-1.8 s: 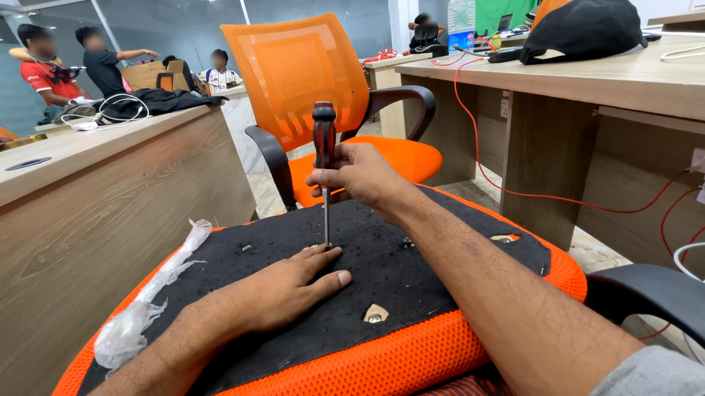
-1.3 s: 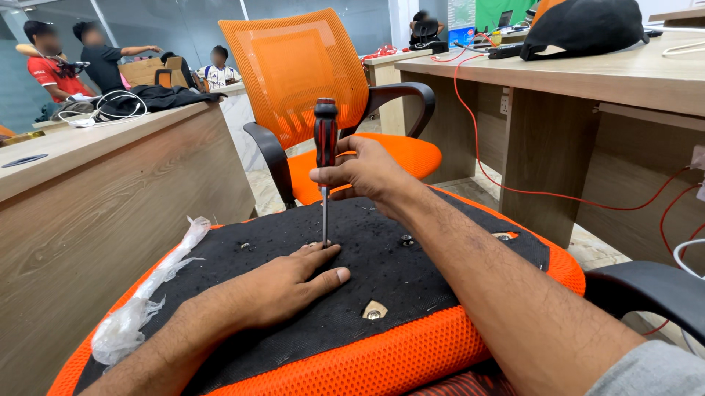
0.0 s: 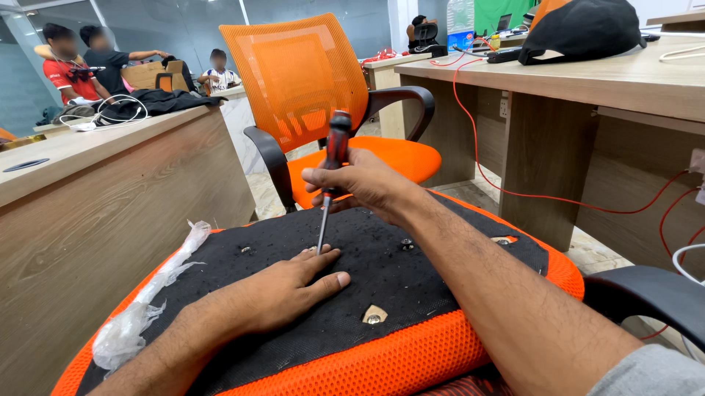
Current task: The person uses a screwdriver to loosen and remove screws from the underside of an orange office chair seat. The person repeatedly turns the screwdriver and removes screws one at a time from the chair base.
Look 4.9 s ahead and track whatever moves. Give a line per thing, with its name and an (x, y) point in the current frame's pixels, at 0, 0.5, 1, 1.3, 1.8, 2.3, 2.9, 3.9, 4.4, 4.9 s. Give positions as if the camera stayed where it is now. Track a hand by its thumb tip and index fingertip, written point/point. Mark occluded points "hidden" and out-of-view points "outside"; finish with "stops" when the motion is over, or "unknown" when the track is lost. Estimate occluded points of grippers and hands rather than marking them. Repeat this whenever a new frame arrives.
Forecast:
red and black screwdriver: (333, 167) (326, 173) (323, 175) (331, 177) (221, 177) (226, 185) (224, 193) (240, 194) (233, 196) (247, 196)
right hand: (311, 178)/(318, 173) (312, 177)/(314, 172) (313, 181)/(315, 174) (316, 179)/(326, 173) (199, 191)/(217, 167) (193, 199)/(228, 183) (193, 208)/(228, 185) (207, 204)/(222, 192) (210, 205)/(219, 193) (224, 200)/(241, 195)

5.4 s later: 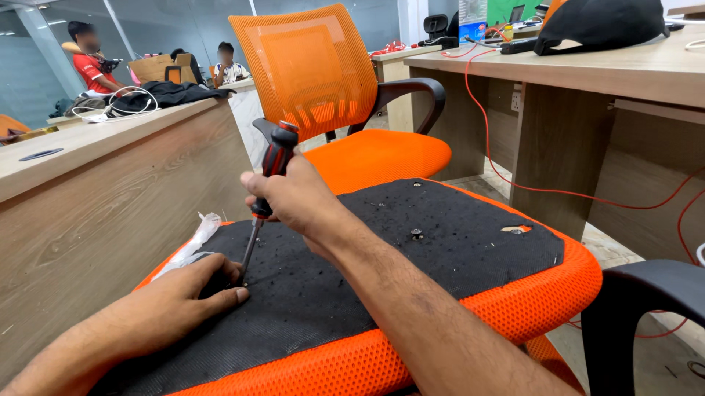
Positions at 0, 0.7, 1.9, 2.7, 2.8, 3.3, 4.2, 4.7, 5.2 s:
red and black screwdriver: (269, 185) (233, 193) (244, 193) (253, 194) (248, 192) (263, 196) (259, 194) (248, 193) (256, 192)
left hand: (244, 295)/(238, 286) (243, 300)/(236, 294) (241, 302)/(227, 301) stops
right hand: (241, 176)/(251, 173) (215, 213)/(240, 198) (226, 202)/(249, 193) (233, 196)/(246, 184) (233, 202)/(254, 189) (232, 197)/(254, 195) (222, 202)/(249, 201) (224, 206)/(231, 186) (225, 200)/(246, 181)

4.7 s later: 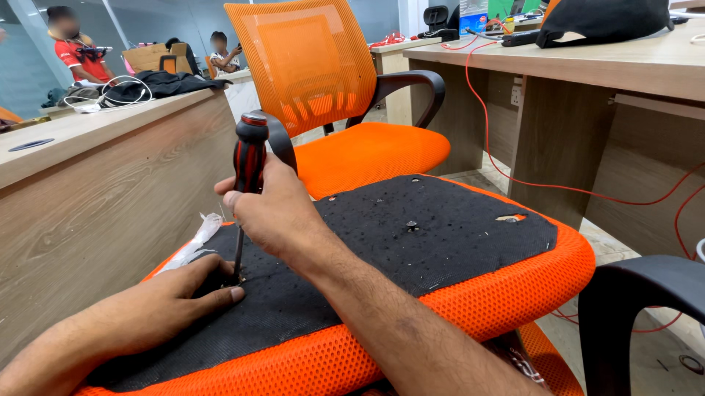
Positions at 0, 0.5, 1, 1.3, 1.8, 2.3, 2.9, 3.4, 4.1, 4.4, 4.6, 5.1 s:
red and black screwdriver: (247, 183) (255, 181) (260, 180) (265, 183) (252, 179) (257, 173) (268, 179) (267, 179) (266, 178) (269, 180) (261, 178) (252, 176)
left hand: (240, 293)/(231, 290) (238, 293)/(229, 288) (239, 292)/(232, 284) (244, 290)/(238, 278) (242, 289)/(233, 280) (237, 287)/(230, 272) (238, 287)/(233, 275) (241, 286)/(238, 272) (240, 286)/(238, 271) (241, 287)/(239, 270) (238, 288)/(238, 273) (236, 242)/(234, 209)
right hand: (223, 195)/(229, 175) (223, 189)/(245, 170) (234, 188)/(250, 170) (232, 185)/(257, 167) (223, 182)/(241, 165) (228, 177)/(246, 163) (235, 184)/(260, 178) (237, 180)/(260, 172) (241, 188)/(256, 180) (237, 186)/(261, 175) (237, 190)/(255, 180) (226, 199)/(247, 180)

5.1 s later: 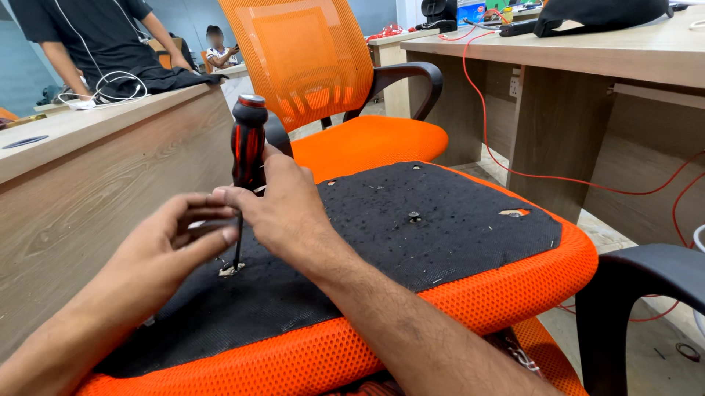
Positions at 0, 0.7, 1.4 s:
red and black screwdriver: (247, 168) (223, 168) (194, 170)
left hand: (232, 235)/(229, 202) (218, 109)/(226, 110) (148, 123)/(201, 139)
right hand: (220, 191)/(242, 173) (222, 270)/(249, 247) (225, 311)/(242, 285)

